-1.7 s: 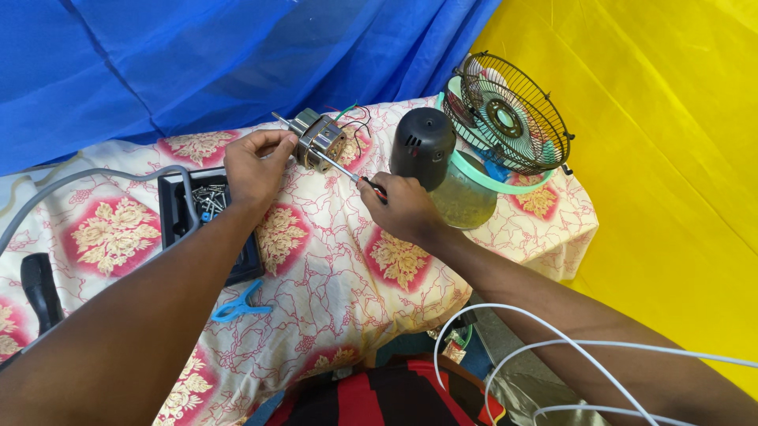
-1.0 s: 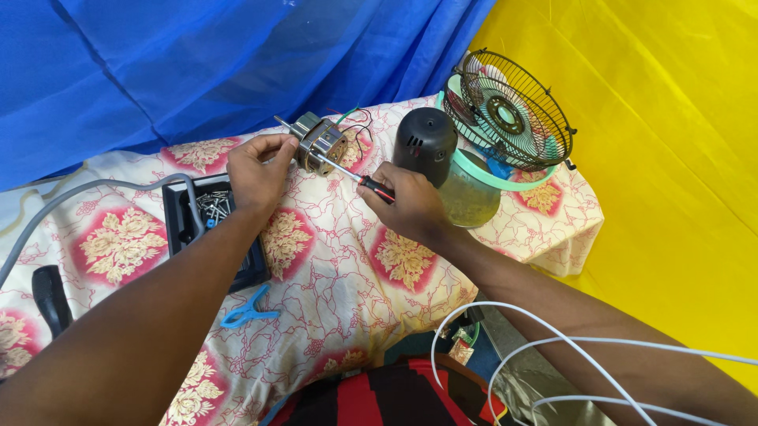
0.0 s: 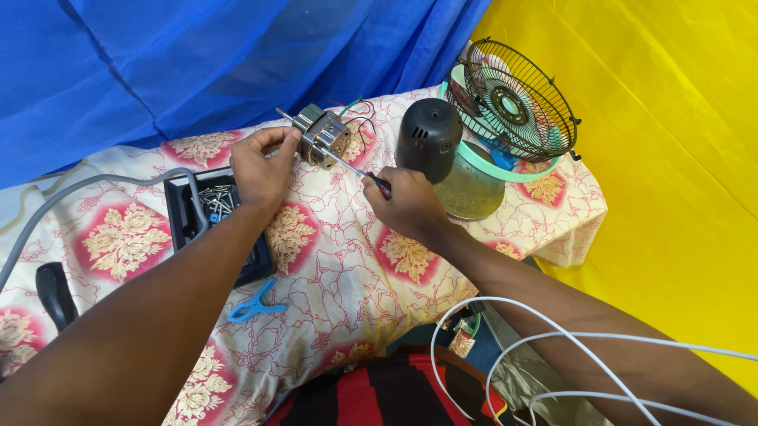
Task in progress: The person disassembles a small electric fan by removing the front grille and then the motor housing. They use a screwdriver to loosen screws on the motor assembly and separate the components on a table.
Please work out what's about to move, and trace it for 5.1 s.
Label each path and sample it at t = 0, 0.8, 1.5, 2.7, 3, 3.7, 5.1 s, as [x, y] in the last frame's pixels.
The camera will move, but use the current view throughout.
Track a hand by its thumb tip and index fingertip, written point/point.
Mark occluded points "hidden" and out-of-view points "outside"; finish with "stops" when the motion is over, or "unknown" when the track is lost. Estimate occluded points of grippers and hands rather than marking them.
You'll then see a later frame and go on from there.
right hand: [365, 182]/[382, 195] [365, 192]/[386, 177] [356, 189]/[380, 181] [359, 181]/[377, 190] [360, 189]/[385, 177] stops

